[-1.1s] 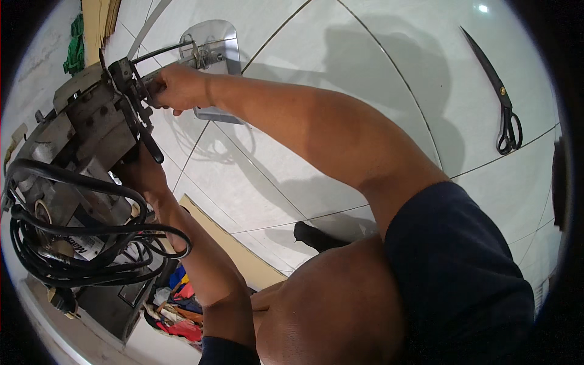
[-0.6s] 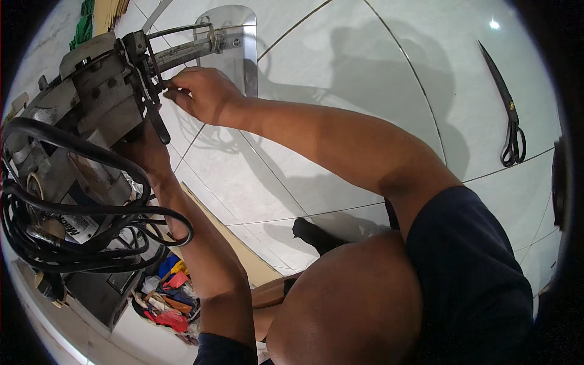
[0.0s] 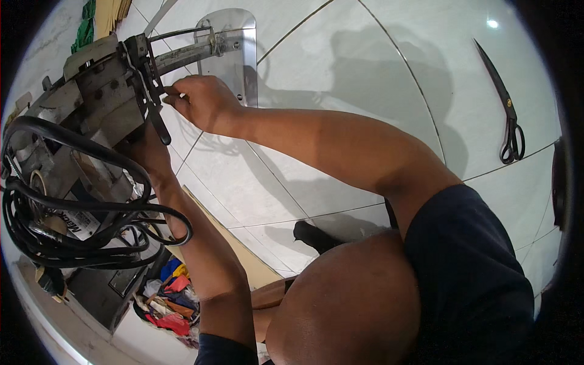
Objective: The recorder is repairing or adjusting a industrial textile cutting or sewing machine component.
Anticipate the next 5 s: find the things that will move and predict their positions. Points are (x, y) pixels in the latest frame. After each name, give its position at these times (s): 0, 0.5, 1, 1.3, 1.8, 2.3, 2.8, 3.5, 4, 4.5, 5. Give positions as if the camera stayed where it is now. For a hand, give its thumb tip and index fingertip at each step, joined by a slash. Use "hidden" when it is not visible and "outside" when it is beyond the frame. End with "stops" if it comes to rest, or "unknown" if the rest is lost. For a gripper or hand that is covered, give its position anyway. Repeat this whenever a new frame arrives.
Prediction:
right hand: (172, 103)/(179, 98) (157, 79)/(165, 70) (153, 44)/(155, 47) (155, 48)/(155, 47) (161, 75)/(162, 65) (169, 83)/(171, 74) (166, 83)/(170, 85) (152, 47)/(151, 50) (161, 43)/(154, 44) (161, 39)/(155, 42) (152, 63)/(153, 57)

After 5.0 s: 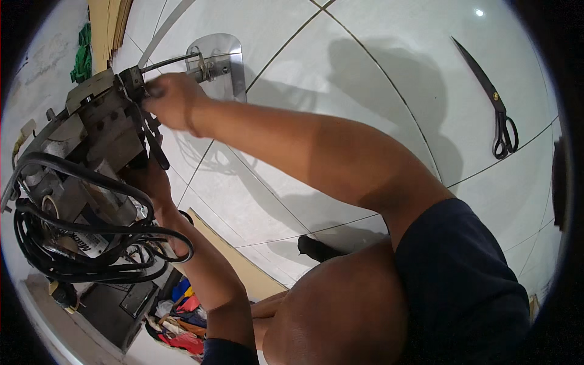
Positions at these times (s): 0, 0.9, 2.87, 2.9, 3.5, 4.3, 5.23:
left hand: (149, 141)/(120, 141) (156, 136)/(128, 143) (157, 140)/(124, 146) (158, 139)/(124, 145) (152, 147)/(121, 156) stops
right hand: (147, 100)/(148, 94) (167, 121)/(169, 115) (148, 91)/(152, 98) (146, 87)/(148, 95) (149, 103)/(156, 106) (155, 120)/(155, 121) (154, 121)/(152, 121)

